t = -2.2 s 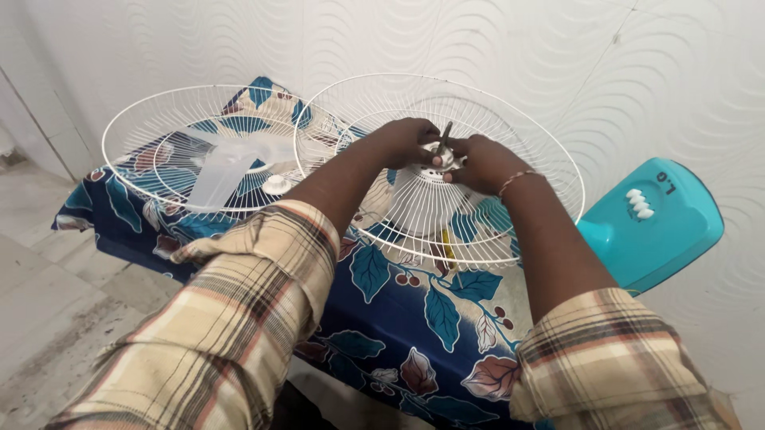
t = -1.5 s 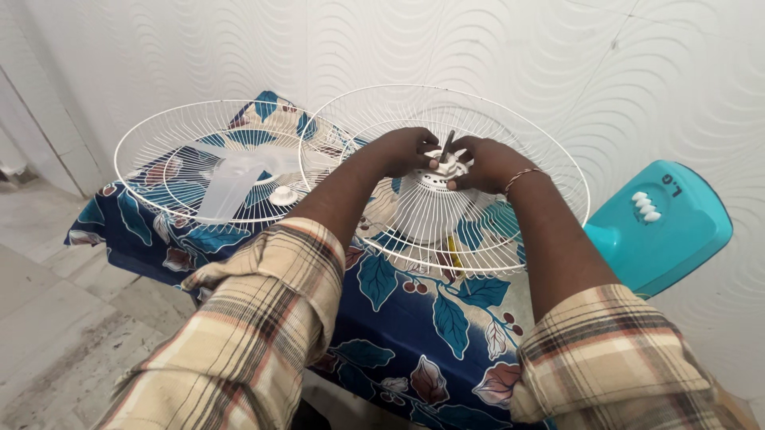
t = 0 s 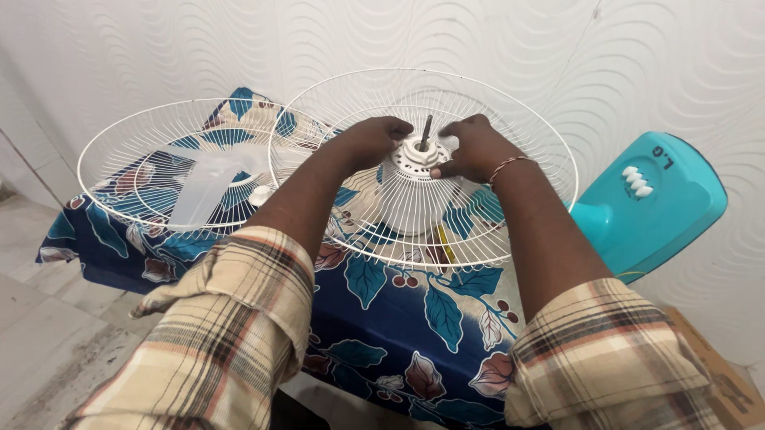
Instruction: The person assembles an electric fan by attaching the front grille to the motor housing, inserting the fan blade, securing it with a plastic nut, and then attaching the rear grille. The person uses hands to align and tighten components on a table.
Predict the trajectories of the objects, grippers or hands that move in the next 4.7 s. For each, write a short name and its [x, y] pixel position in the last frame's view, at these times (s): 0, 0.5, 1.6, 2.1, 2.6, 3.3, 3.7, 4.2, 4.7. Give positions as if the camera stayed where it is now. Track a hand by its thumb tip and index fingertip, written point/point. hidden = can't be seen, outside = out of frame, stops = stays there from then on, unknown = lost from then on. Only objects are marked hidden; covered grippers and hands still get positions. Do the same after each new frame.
right hand: [434, 182]/[441, 132] [434, 180]/[447, 135] [436, 178]/[451, 161] [436, 179]/[448, 155] [434, 176]/[443, 146] [434, 173]/[445, 143] [436, 172]/[441, 127] [438, 175]/[436, 126] [436, 171]/[446, 158]

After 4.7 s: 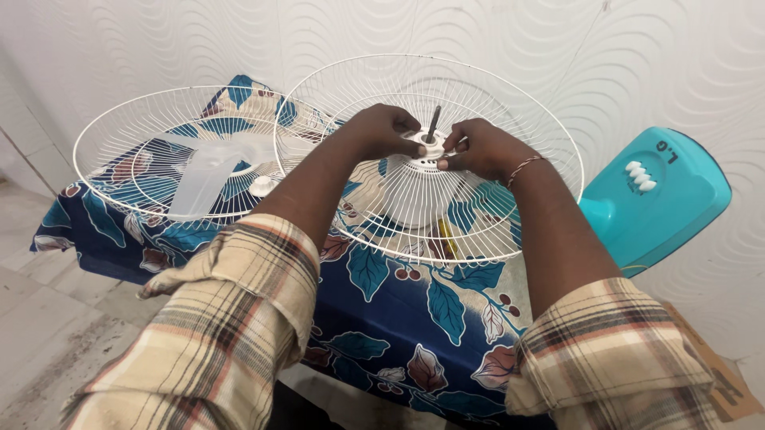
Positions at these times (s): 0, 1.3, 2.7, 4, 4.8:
left hand: [417, 155]/[413, 130] [410, 142]/[417, 129] [418, 146]/[408, 123] [437, 167]/[410, 138] [408, 149]/[408, 140]
right hand: [438, 169]/[449, 155] [440, 171]/[445, 161] [444, 174]/[441, 142] [440, 174]/[437, 139] [443, 176]/[443, 168]

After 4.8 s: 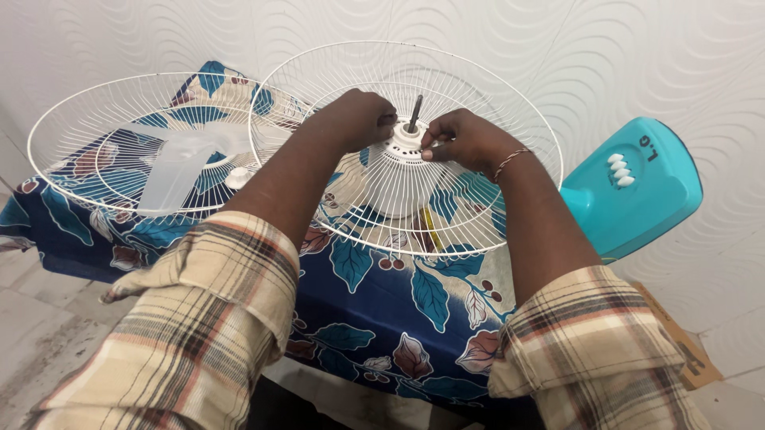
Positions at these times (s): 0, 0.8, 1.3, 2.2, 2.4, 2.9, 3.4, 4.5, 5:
left hand: [388, 134]/[388, 125] [418, 159]/[384, 129] [397, 146]/[387, 119] [387, 130]/[384, 121] [392, 136]/[379, 125] [419, 151]/[377, 111] [417, 146]/[369, 112] [421, 154]/[372, 118] [427, 145]/[373, 99]
right hand: [424, 162]/[424, 153] [422, 159]/[420, 123] [423, 157]/[428, 136] [426, 156]/[430, 143] [424, 155]/[424, 103] [420, 160]/[413, 118] stops

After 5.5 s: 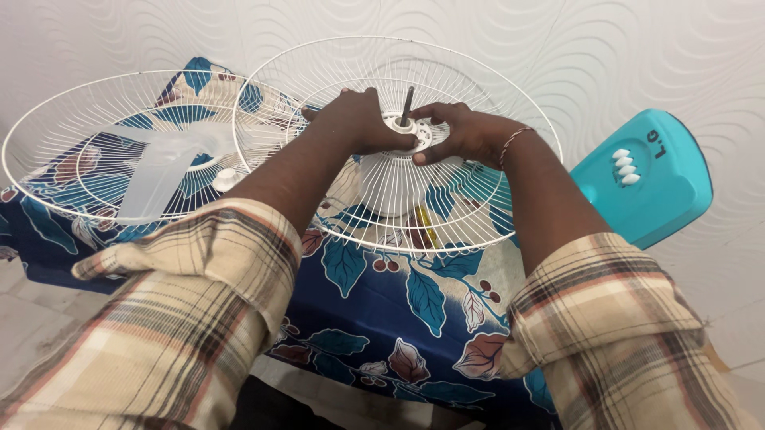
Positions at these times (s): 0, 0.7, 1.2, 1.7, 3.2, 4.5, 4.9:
left hand: [412, 151]/[366, 107] [401, 145]/[377, 119] [400, 143]/[382, 127] [397, 140]/[385, 122] [392, 142]/[384, 128] [386, 134]/[373, 135] [384, 134]/[372, 137]
right hand: [414, 166]/[412, 116] [412, 159]/[419, 124] [415, 155]/[421, 131] [421, 153]/[427, 135] [405, 163]/[427, 138] [411, 156]/[424, 141] [411, 156]/[423, 143]

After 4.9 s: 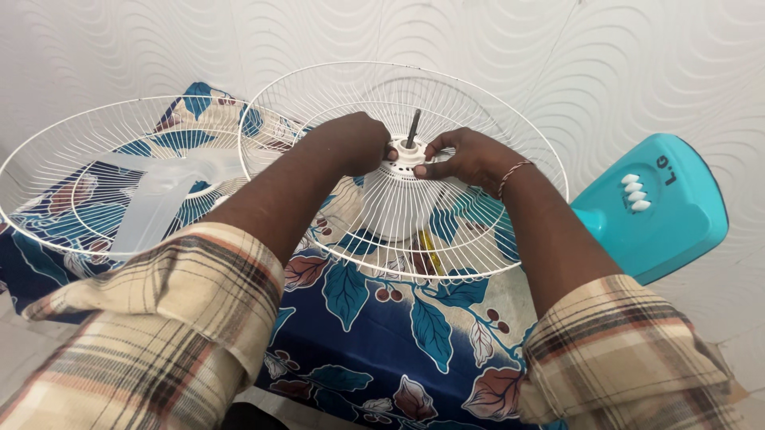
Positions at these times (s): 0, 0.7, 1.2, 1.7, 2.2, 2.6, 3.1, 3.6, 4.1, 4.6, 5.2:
white plastic lock nut: [408, 149] [410, 149] [411, 150] [406, 151] [407, 155] [407, 155] [402, 160] [397, 167] stops
translucent plastic fan blade: [172, 173] [172, 173] [172, 173] [172, 173] [172, 173] [172, 173] [175, 169] [178, 165] [177, 156] [172, 57] [386, 110]
left hand: [388, 155]/[375, 158] [384, 152]/[379, 148] [385, 151]/[379, 148] [388, 152]/[377, 150] [381, 150]/[379, 148] [379, 168]/[372, 161] [252, 135]/[246, 116] [221, 204]/[210, 173] [190, 189]/[177, 172] [165, 103]/[159, 79] [329, 128]/[361, 85]
right hand: [415, 179]/[427, 164] [417, 178]/[428, 167] [417, 177]/[415, 136] [411, 179]/[408, 141] [413, 186]/[415, 145] [411, 182]/[415, 140] [395, 125]/[404, 78] [315, 191]/[325, 164] [314, 193]/[321, 163] [314, 153]/[323, 123] [424, 116]/[408, 75]

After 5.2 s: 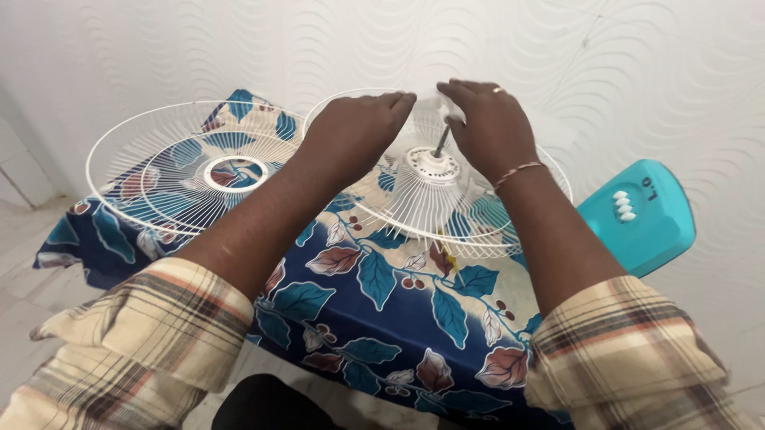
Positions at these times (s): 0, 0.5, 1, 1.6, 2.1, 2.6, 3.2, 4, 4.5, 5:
translucent plastic fan blade: [433, 110] [445, 125] [444, 120] [439, 128] [437, 130] [430, 138] stops
left hand: [375, 126]/[404, 92] [389, 130]/[424, 106] [388, 126]/[420, 104] [391, 160]/[413, 140] [396, 148]/[406, 141] [375, 135]/[415, 117] [369, 124]/[408, 115] [379, 132]/[404, 119] [382, 132]/[396, 128] [386, 147]/[406, 118]
right hand: [452, 120]/[441, 87] [476, 146]/[462, 115] [474, 141]/[460, 112] [466, 174]/[454, 135] [444, 168]/[449, 144] [464, 144]/[435, 138] [479, 142]/[427, 123] [470, 137]/[428, 130] [478, 137]/[428, 127] [462, 131]/[430, 128]

